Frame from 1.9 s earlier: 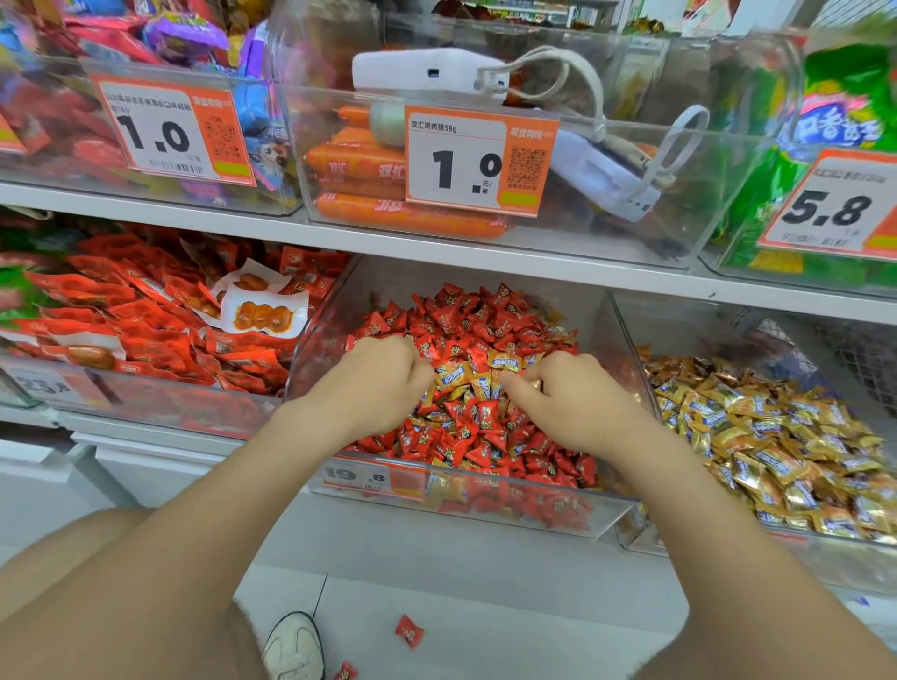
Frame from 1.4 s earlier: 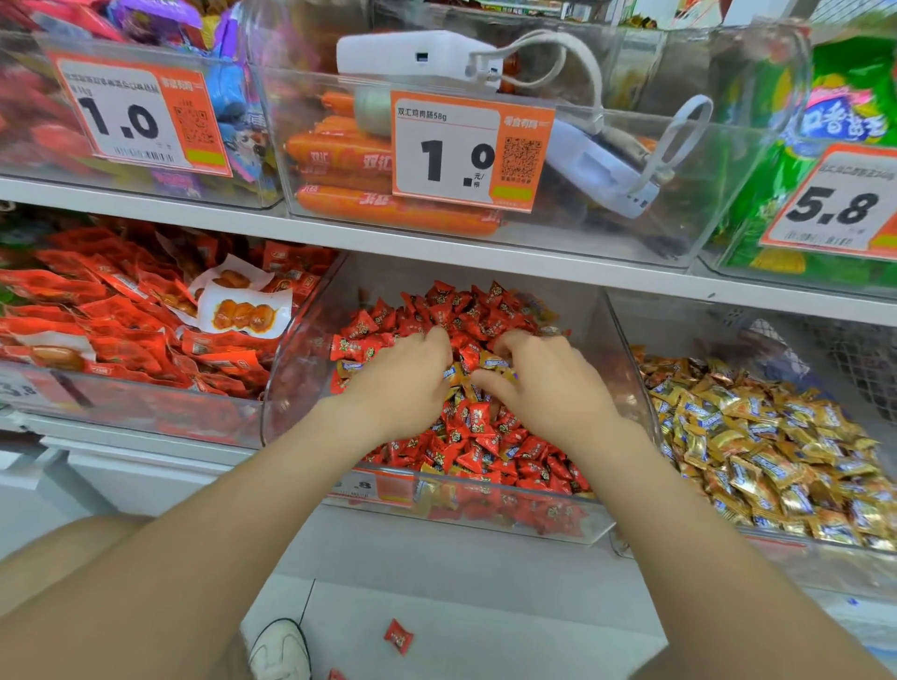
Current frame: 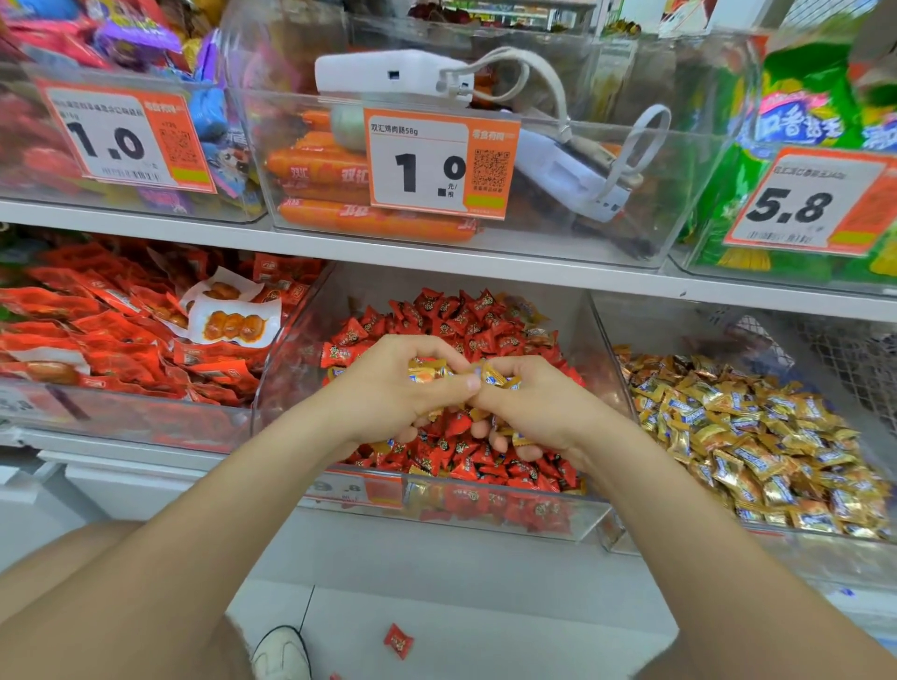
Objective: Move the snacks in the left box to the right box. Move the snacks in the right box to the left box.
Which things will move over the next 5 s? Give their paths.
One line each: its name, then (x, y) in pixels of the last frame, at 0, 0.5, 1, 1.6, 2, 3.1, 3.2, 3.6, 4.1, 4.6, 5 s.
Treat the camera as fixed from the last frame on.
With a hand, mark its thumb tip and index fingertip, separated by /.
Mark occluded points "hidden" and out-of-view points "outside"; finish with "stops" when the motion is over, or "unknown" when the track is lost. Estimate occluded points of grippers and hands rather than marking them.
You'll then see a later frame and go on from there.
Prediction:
handful of gold-wrapped candies: (428, 374) (420, 366) (438, 362) (448, 358) (609, 389) hidden hidden hidden hidden hidden hidden
handful of gold-wrapped candies: (495, 380) (515, 387) (495, 379) (589, 373) hidden hidden hidden hidden hidden hidden hidden
handful of gold-wrapped candies: hidden hidden hidden hidden hidden hidden hidden hidden (422, 400) (412, 400) (411, 429)
left hand: (481, 375)/(474, 375) (442, 356)/(437, 361) (456, 335)/(467, 357) (468, 345)/(465, 357) (638, 389)/(634, 403) (412, 408)/(413, 392) (399, 420)/(403, 392) (426, 433)/(428, 374) (416, 409)/(426, 393) (420, 412)/(419, 430) (414, 469)/(409, 461)
right hand: (461, 385)/(460, 394) (474, 372)/(477, 390) (458, 381)/(456, 407) (540, 360)/(535, 379) (729, 377)/(725, 355) (574, 393)/(538, 381) (560, 381)/(516, 369) (507, 373)/(508, 374) (506, 372)/(476, 387) (486, 417)/(474, 405) (428, 482)/(449, 471)

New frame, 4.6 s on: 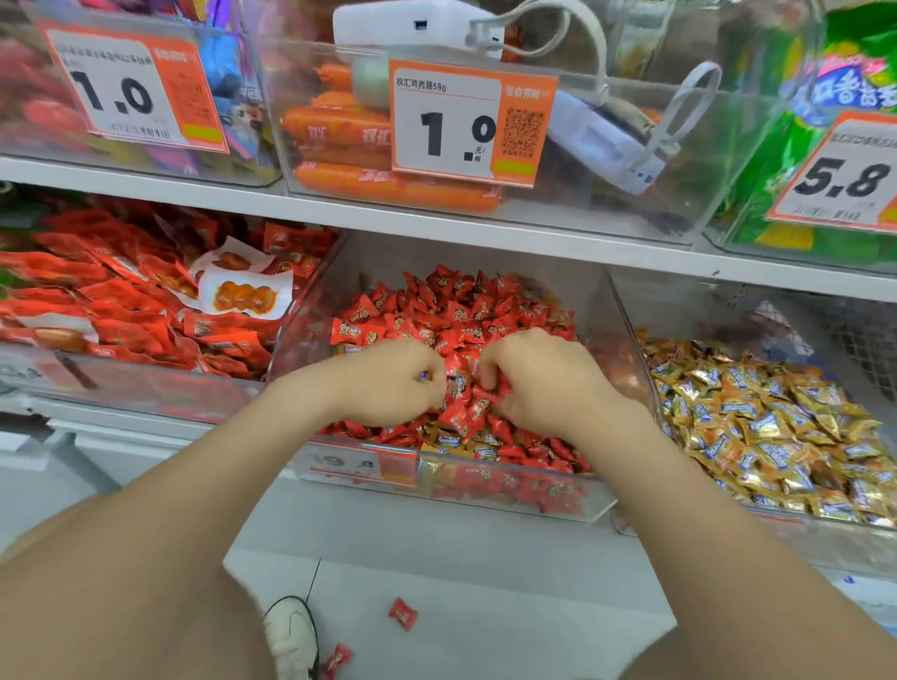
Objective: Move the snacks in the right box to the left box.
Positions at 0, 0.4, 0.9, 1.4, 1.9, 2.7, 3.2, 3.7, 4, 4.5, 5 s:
handful of gold-wrapped candies: (426, 377) (424, 407) (415, 399) (415, 414) (397, 377) (403, 418) (416, 392) (430, 351) (437, 355) (428, 362) (408, 358)
handful of gold-wrapped candies: hidden hidden hidden hidden (506, 421) (483, 402) (469, 390) (516, 359) (472, 389) (479, 371) (481, 368)
left hand: (434, 389)/(433, 408) (427, 447)/(423, 439) (422, 419)/(421, 432) (390, 424)/(425, 441) (413, 389)/(372, 396) (384, 433)/(391, 438) (438, 407)/(406, 413) (444, 358)/(412, 365) (439, 358)/(413, 377) (451, 361)/(412, 386) (439, 360)/(423, 384)
right hand: (501, 397)/(488, 384) (441, 460)/(463, 450) (477, 464)/(457, 438) (486, 404)/(470, 409) (473, 449)/(518, 438) (425, 473)/(440, 439) (449, 409)/(472, 417) (495, 345)/(531, 384) (470, 378)/(468, 397) (469, 336)/(501, 372) (471, 332)/(490, 366)

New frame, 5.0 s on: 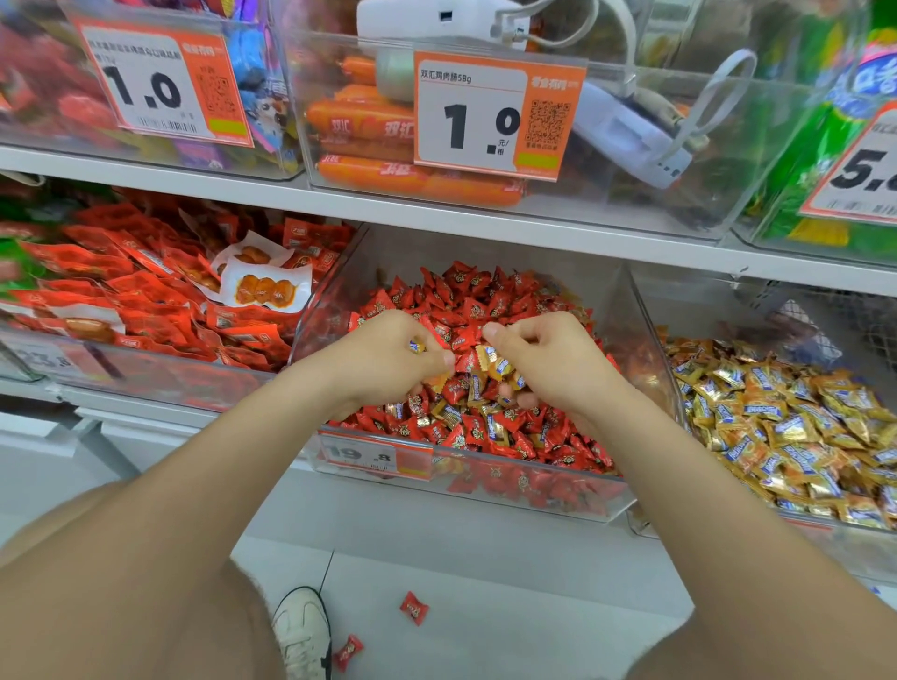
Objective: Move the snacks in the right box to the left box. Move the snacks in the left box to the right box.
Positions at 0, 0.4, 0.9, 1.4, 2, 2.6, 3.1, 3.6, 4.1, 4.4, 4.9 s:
handful of gold-wrapped candies: (425, 353) (436, 373) (450, 401) hidden hidden (435, 393) (445, 384) (445, 376) (491, 400) (491, 368) (744, 422)
handful of gold-wrapped candies: (498, 365) (517, 369) (506, 391) (550, 365) (549, 363) (503, 384) (492, 413) (511, 370) (565, 360) (658, 310) hidden
left hand: (456, 355)/(440, 379) (460, 389)/(440, 402) (451, 416)/(448, 410) (456, 369)/(455, 363) (454, 370)/(448, 361) (448, 425)/(436, 402) (451, 394)/(410, 404) (467, 391)/(472, 387) (496, 433)/(487, 408) (526, 372)/(497, 393) (803, 429)/(781, 426)
right hand: (488, 328)/(507, 363) (506, 351)/(504, 345) (496, 409)/(522, 373) (515, 364)/(546, 380) (505, 362)/(539, 373) (495, 399)/(488, 395) (503, 423)/(499, 396) (496, 377)/(507, 387) (537, 342)/(566, 377) (623, 289)/(649, 349) (732, 409)/(734, 377)

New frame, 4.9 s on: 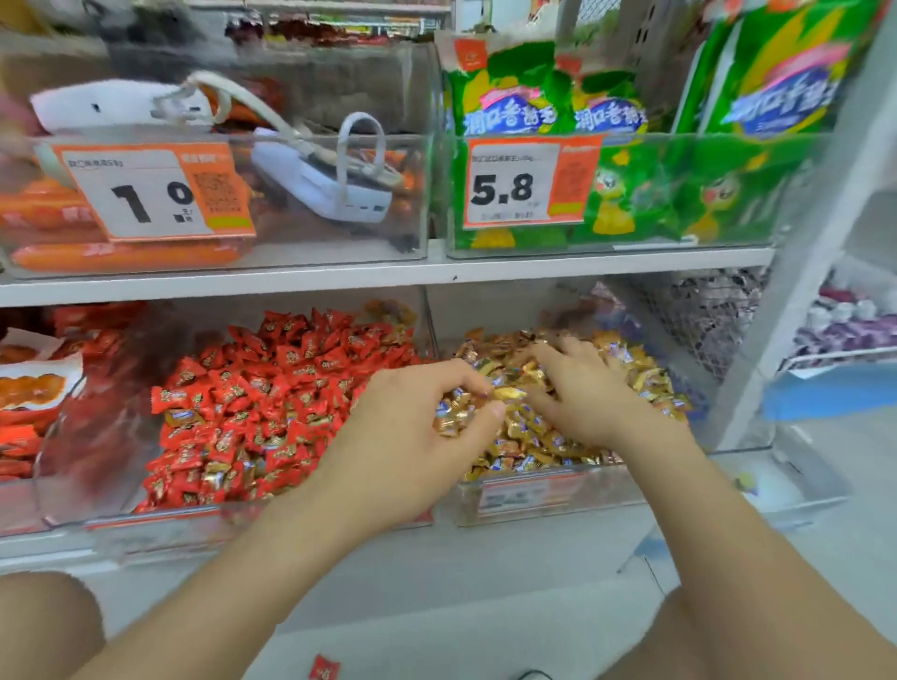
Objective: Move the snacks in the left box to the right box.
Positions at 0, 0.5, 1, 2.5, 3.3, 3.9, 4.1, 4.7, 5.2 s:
handful of gold-wrapped candies: hidden hidden hidden (253, 429) (258, 427) (260, 409) (262, 395) (294, 413) (236, 450)
handful of gold-wrapped candies: hidden hidden hidden (321, 411) (320, 415) (315, 388) (331, 395) (344, 403) (357, 438)
left hand: (497, 402)/(492, 403) (572, 388)/(553, 336) (267, 432)/(241, 438) (224, 463)/(261, 384) (262, 498)/(274, 418) (263, 412)/(248, 407) (258, 399)/(269, 390) (304, 427)/(293, 411) (232, 434)/(249, 456)
right hand: (518, 390)/(521, 361) (623, 357)/(609, 357) (369, 419)/(347, 421) (326, 430)/(319, 390) (310, 449)/(312, 413) (328, 376)/(299, 381) (333, 390)/(296, 390) (349, 393)/(320, 416) (343, 444)/(366, 450)

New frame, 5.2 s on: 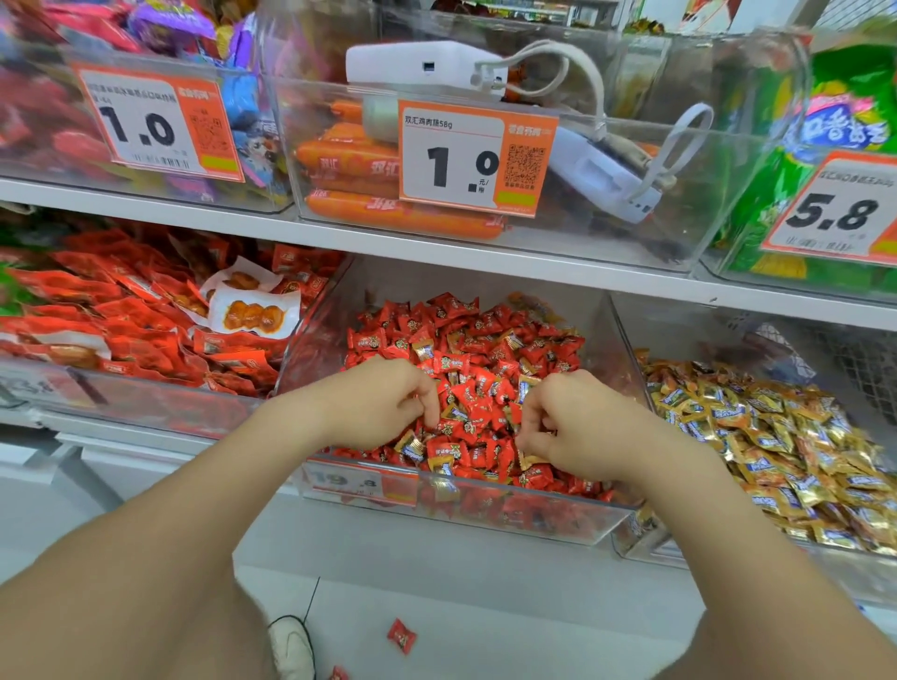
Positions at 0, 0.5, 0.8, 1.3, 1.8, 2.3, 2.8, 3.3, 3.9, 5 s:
handful of gold-wrapped candies: (419, 418) (423, 411) (408, 380) hidden hidden hidden hidden (411, 348) hidden hidden
handful of gold-wrapped candies: (534, 437) (509, 384) (476, 424) (481, 411) (517, 394) (515, 361) (528, 388) (519, 387) hidden hidden
left hand: (418, 402)/(432, 427) (419, 444)/(412, 423) (419, 392)/(429, 402) (408, 365)/(403, 395) (387, 441)/(366, 435) (403, 365)/(375, 393) (397, 363)/(428, 339) (399, 340)/(414, 342) (436, 366)/(435, 379) (440, 359)/(454, 361)
right hand: (518, 439)/(543, 452) (485, 376)/(513, 410) (432, 447)/(437, 446) (451, 429)/(458, 431) (509, 322)/(500, 366) (480, 352)/(488, 380) (539, 378)/(532, 383) (516, 394)/(521, 376) (536, 370)/(534, 388) (470, 392)/(488, 404)

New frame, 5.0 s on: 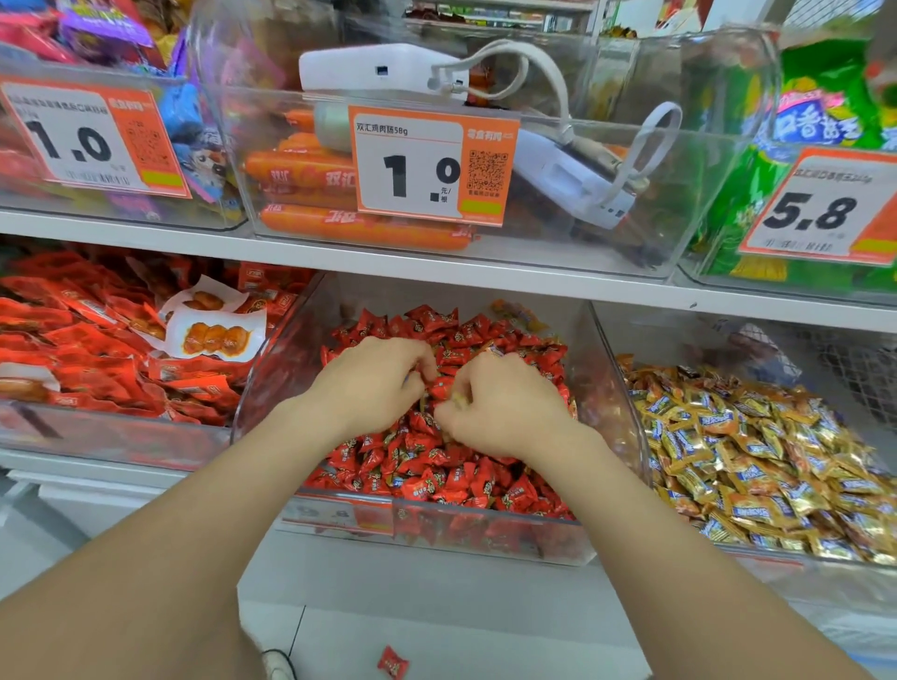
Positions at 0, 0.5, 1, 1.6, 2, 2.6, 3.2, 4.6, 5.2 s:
handful of gold-wrapped candies: hidden hidden (405, 346) (428, 352) (421, 344) (428, 333) (434, 340) (426, 392) (510, 404)
handful of gold-wrapped candies: hidden hidden hidden hidden (523, 329) (479, 363) hidden (524, 372) (656, 376)
left hand: (417, 375)/(431, 377) (415, 404)/(434, 389) (424, 354)/(410, 359) (426, 357)/(414, 354) (428, 349)/(422, 355) (440, 347)/(424, 340) (465, 341)/(440, 369) (422, 414)/(403, 416) (548, 417)/(539, 426)
right hand: (449, 410)/(468, 421) (515, 365)/(523, 371) (495, 360)/(494, 348) (505, 347)/(504, 354) (511, 333)/(520, 335) (460, 373)/(483, 391) (506, 360)/(526, 363) (513, 368)/(507, 377) (628, 347)/(628, 378)

